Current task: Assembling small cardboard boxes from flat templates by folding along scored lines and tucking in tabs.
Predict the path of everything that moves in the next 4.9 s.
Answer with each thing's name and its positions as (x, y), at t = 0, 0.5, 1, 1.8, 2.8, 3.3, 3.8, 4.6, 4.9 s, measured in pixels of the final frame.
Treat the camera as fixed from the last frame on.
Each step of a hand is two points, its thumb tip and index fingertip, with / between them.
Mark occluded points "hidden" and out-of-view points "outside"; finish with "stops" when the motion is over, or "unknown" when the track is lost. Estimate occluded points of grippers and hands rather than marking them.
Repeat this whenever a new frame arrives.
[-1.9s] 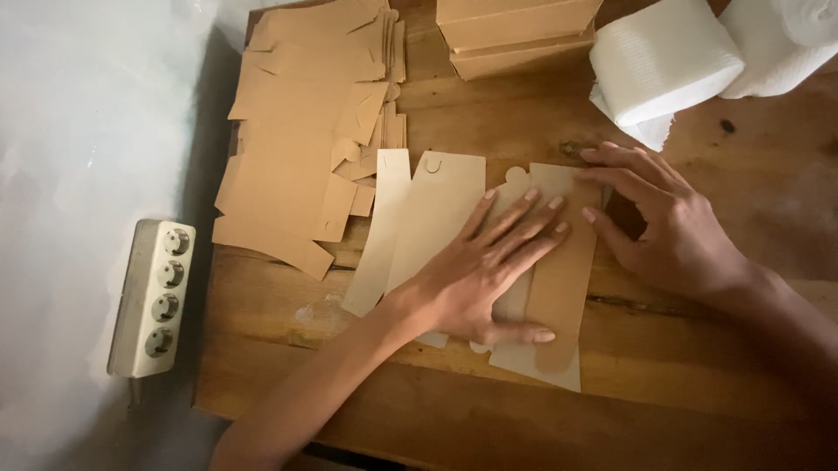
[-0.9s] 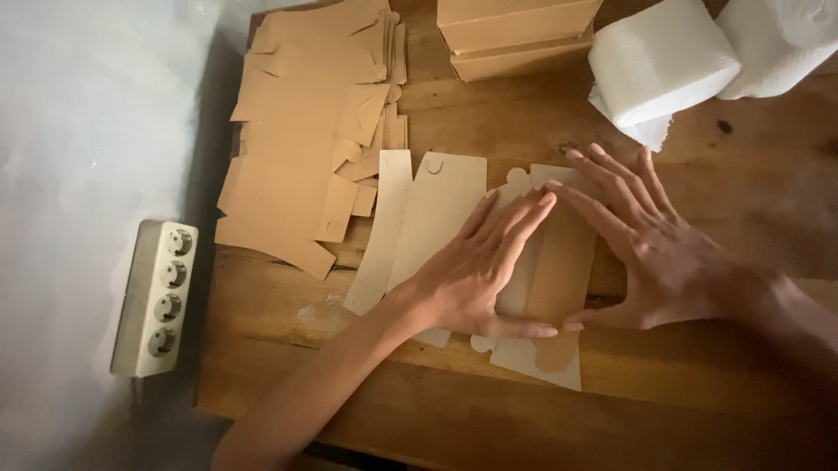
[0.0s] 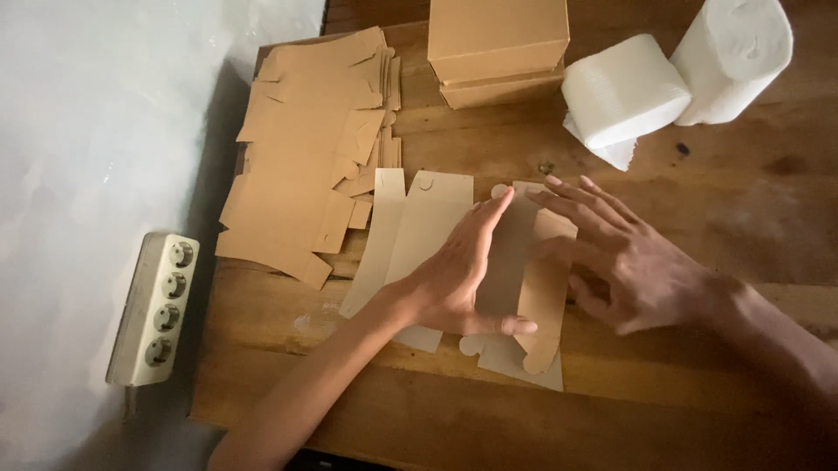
flat cardboard box template: (458, 275) (504, 279) (467, 289) (451, 299) (457, 302) stops
left hand: (528, 331)/(507, 193) (434, 239)/(482, 185) (265, 121)/(383, 111) (511, 332)/(513, 217) (517, 349)/(534, 233) stops
right hand: (573, 276)/(546, 260) (608, 289)/(590, 224) (582, 289)/(603, 296) (550, 324)/(543, 294) (544, 313)/(551, 221) (554, 269)/(572, 250) (546, 295)/(566, 247) (542, 348)/(529, 215) (541, 307)/(541, 208)

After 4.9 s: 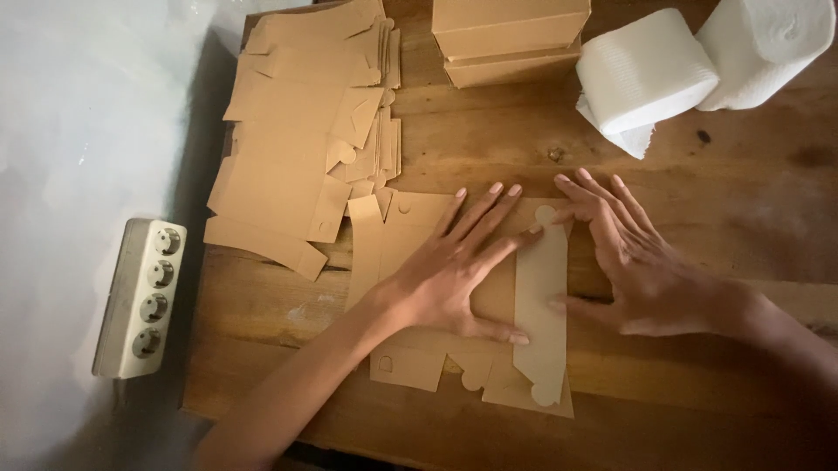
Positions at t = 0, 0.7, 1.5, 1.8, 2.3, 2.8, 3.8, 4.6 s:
right hand: (550, 305)/(552, 199) (560, 255)/(552, 211) (549, 355)/(539, 204) (549, 362)/(539, 199) (548, 302)/(542, 196) (556, 262)/(542, 199) (548, 326)/(538, 202) (546, 303)/(538, 198)

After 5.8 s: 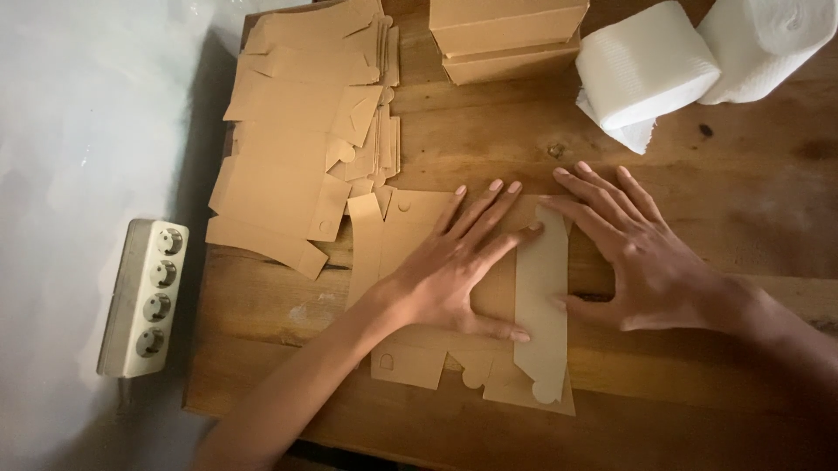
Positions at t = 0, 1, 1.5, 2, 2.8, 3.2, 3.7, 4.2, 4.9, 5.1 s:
flat cardboard box template: (462, 297) (463, 297) (462, 298) (463, 297) (462, 317) (527, 243) (488, 266) (479, 264) (486, 251) (488, 248)
left hand: (524, 346)/(539, 227) (525, 343)/(539, 229) (524, 345)/(539, 230) (525, 346)/(526, 203) (498, 329)/(517, 209) (359, 227)/(376, 189) (337, 154)/(354, 139) (536, 338)/(534, 253) (544, 376)/(538, 246) (546, 381)/(533, 214)
right hand: (550, 302)/(542, 198) (548, 295)/(540, 192) (559, 246)/(552, 197) (548, 307)/(532, 199) (595, 353)/(575, 352) (697, 293)/(743, 257) (578, 376)/(564, 337) (590, 379)/(561, 376) (565, 372)/(552, 333) (560, 355)/(543, 308)

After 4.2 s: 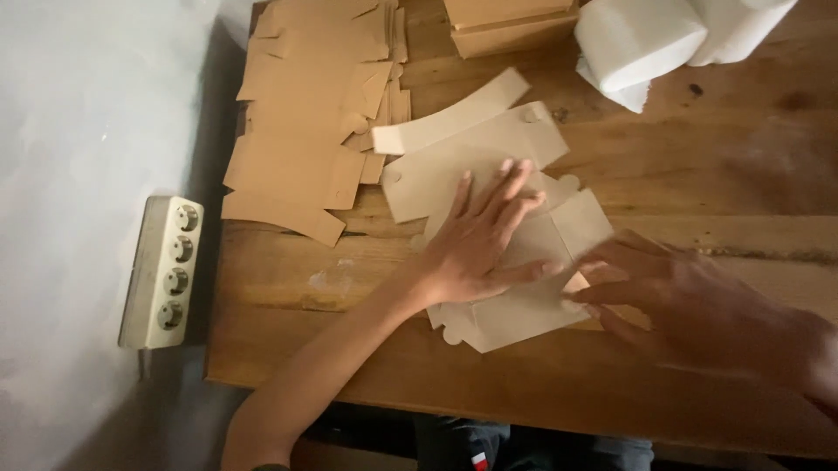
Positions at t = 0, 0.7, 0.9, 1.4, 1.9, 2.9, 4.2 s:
flat cardboard box template: (492, 212) (498, 201) (501, 198) stops
left hand: (552, 268)/(542, 202) (559, 310)/(547, 195) (560, 318)/(542, 161) (561, 319)/(552, 163) (561, 321)/(550, 166) (560, 319)/(551, 164) (567, 306)/(553, 165)
right hand: (601, 311)/(575, 310) (578, 307)/(565, 269) (573, 292)/(555, 248) (574, 279)/(554, 232) (587, 317)/(549, 238) (572, 286)/(550, 238) (568, 281)/(554, 239)

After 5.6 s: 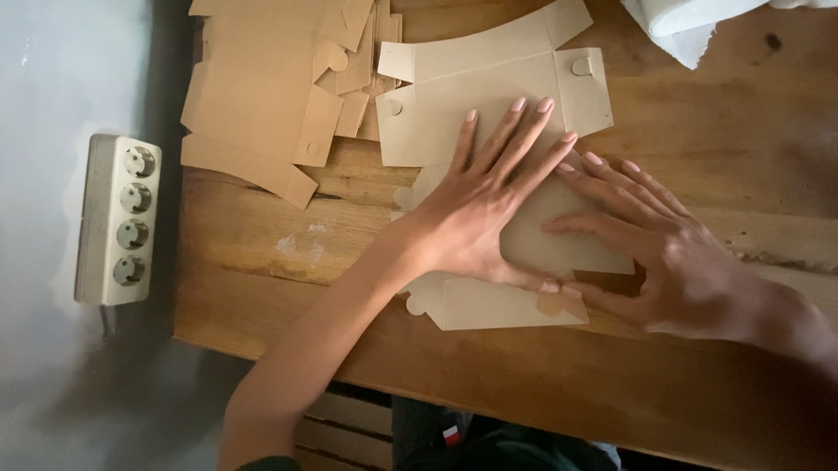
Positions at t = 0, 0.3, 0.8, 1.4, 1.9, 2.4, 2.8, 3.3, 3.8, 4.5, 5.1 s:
flat cardboard box template: (501, 167) (496, 169) (493, 179) (480, 184) (485, 171) stops
left hand: (556, 302)/(568, 135) (511, 283)/(545, 138) (394, 304)/(381, 276) (422, 356)/(437, 314) (450, 288)/(454, 253) (448, 322)/(481, 233) (449, 324)/(478, 236) (442, 287)/(470, 248) (443, 312)/(478, 240) (446, 323)/(479, 238) (439, 287)/(476, 245)
right hand: (566, 290)/(549, 231) (565, 278)/(548, 226) (567, 290)/(544, 233) (572, 289)/(513, 251) (524, 297)/(462, 298) (543, 283)/(465, 288) (527, 295)/(464, 286) (538, 296)/(466, 288) (535, 296)/(465, 289) (538, 301)/(466, 289) (534, 295)/(465, 288)

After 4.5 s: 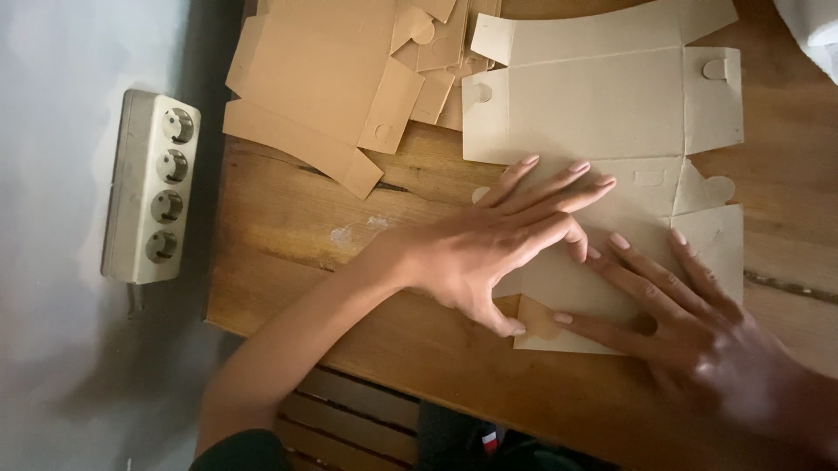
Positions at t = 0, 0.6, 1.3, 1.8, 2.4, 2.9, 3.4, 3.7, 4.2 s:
flat cardboard box template: (601, 175) (600, 176) (601, 175) (600, 176) (601, 176) (600, 175) (600, 175) (602, 180) (613, 196)
left hand: (520, 343)/(575, 257) (519, 305)/(573, 265) (524, 352)/(579, 254) (527, 322)/(598, 229) (525, 323)/(577, 260) (518, 346)/(579, 257) (523, 342)/(580, 257) (522, 314)/(553, 292) (510, 331)/(525, 324)
right hand: (634, 333)/(564, 316) (634, 327)/(562, 315) (637, 329)/(562, 314) (663, 332)/(563, 316) (639, 343)/(568, 315) (660, 330)/(562, 320) (650, 327)/(560, 317) (703, 306)/(653, 306) (696, 346)/(689, 352)

